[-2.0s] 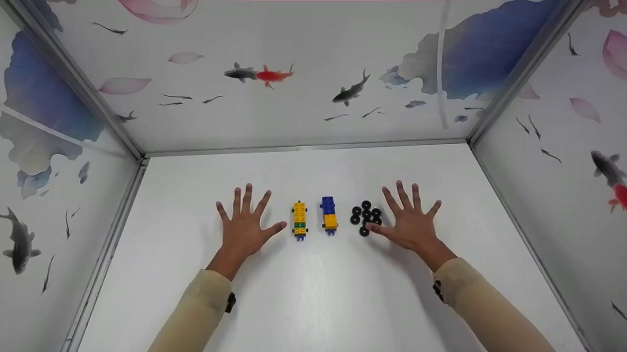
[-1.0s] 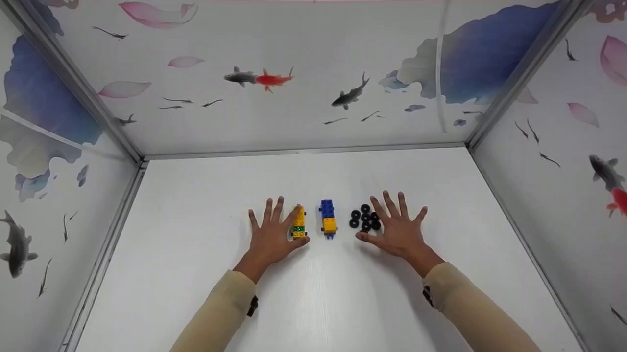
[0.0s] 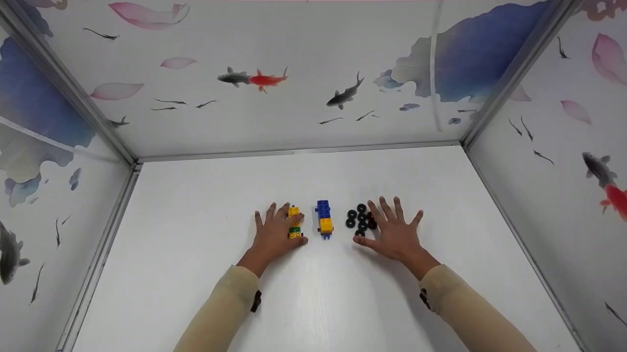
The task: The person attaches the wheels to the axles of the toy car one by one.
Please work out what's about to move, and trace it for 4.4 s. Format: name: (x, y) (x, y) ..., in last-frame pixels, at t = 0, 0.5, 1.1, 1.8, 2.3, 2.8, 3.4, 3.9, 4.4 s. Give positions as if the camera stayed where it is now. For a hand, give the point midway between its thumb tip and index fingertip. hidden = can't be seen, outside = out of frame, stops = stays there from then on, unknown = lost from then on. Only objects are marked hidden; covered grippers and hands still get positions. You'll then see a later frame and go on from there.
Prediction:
black toy wheel: (370, 216) (370, 216) (370, 216) (370, 216) (370, 216) (371, 216) (379, 222) (382, 224) (378, 220)
left hand: (311, 227) (310, 228) (310, 226) (313, 220) (308, 215) (305, 215) stops

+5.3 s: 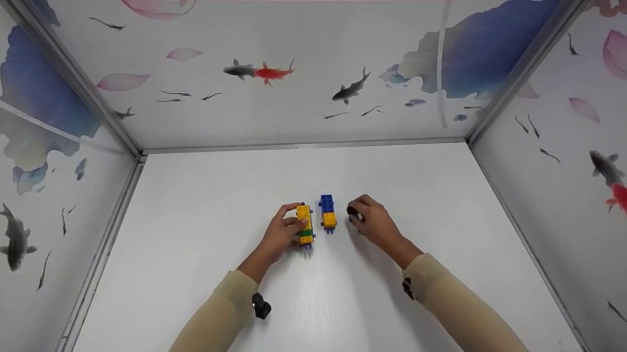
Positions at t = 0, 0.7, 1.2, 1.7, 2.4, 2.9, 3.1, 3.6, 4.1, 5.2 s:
black toy wheel: (351, 210) (326, 210) (322, 210) stops
left hand: (310, 212) (314, 213) (314, 213) (315, 213) (315, 213) (316, 213) (316, 213) (316, 214) (316, 215) (322, 225)
right hand: (353, 213) (329, 214) (324, 214) stops

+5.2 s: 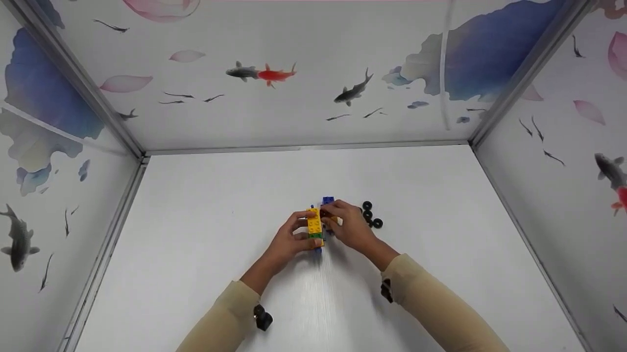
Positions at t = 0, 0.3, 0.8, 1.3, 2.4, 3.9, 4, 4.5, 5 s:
black toy wheel: (366, 205) (366, 205) (366, 205) hidden (376, 209) (363, 212) (359, 213) (345, 218) (337, 224)
right hand: (325, 215) (326, 216) (335, 217) (358, 211) (382, 214) (364, 214) (361, 215) (347, 221) (339, 227)

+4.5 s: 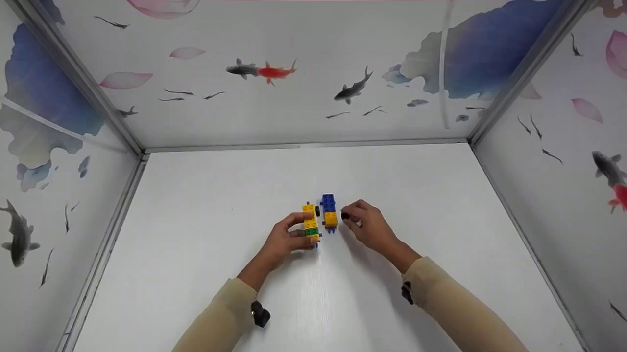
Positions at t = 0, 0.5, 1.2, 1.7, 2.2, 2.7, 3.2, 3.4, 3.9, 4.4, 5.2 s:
black toy wheel: (345, 215) (336, 221) (327, 225) (325, 227) (322, 227) (321, 226) (322, 226) (323, 226) (324, 227) (326, 228) (326, 233)
left hand: (320, 227) (321, 227) (319, 224) (320, 222) (318, 222) (318, 222) (319, 222) (320, 222) (322, 224) (324, 221) (318, 213)
right hand: (346, 218) (338, 224) (328, 229) (327, 229) (325, 229) (324, 226) (324, 226) (324, 226) (325, 230) (327, 231) (328, 210)

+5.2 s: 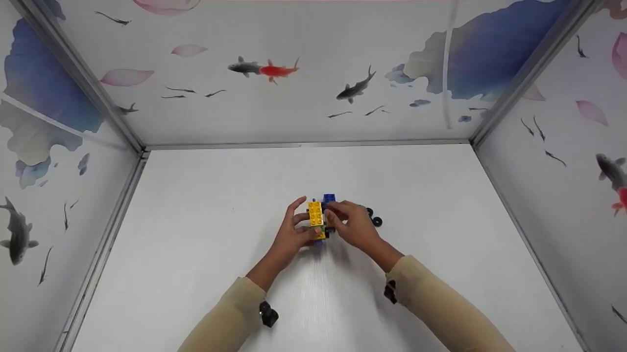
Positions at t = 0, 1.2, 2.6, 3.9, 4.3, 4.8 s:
black toy wheel: (323, 207) hidden (332, 233) (305, 243) (305, 241) (307, 238)
black toy wheel: (327, 234) (331, 240) (308, 234) (302, 217) hidden hidden
right hand: (330, 210) (325, 205) (335, 223) (321, 249) (321, 247) (323, 243)

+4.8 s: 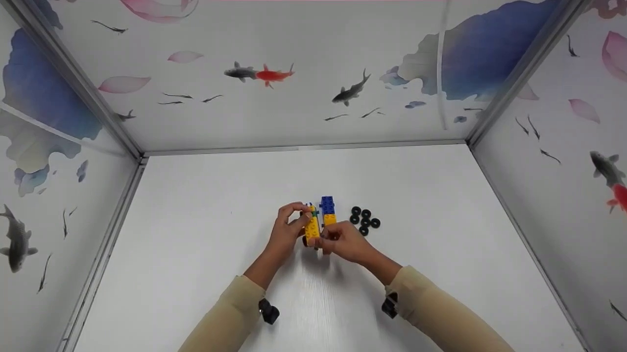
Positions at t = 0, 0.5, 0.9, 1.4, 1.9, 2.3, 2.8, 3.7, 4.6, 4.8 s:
right hand: (321, 245) (323, 243) (324, 244) (323, 245) (335, 242) (351, 234) (368, 227) (377, 229) (374, 222) (365, 220)

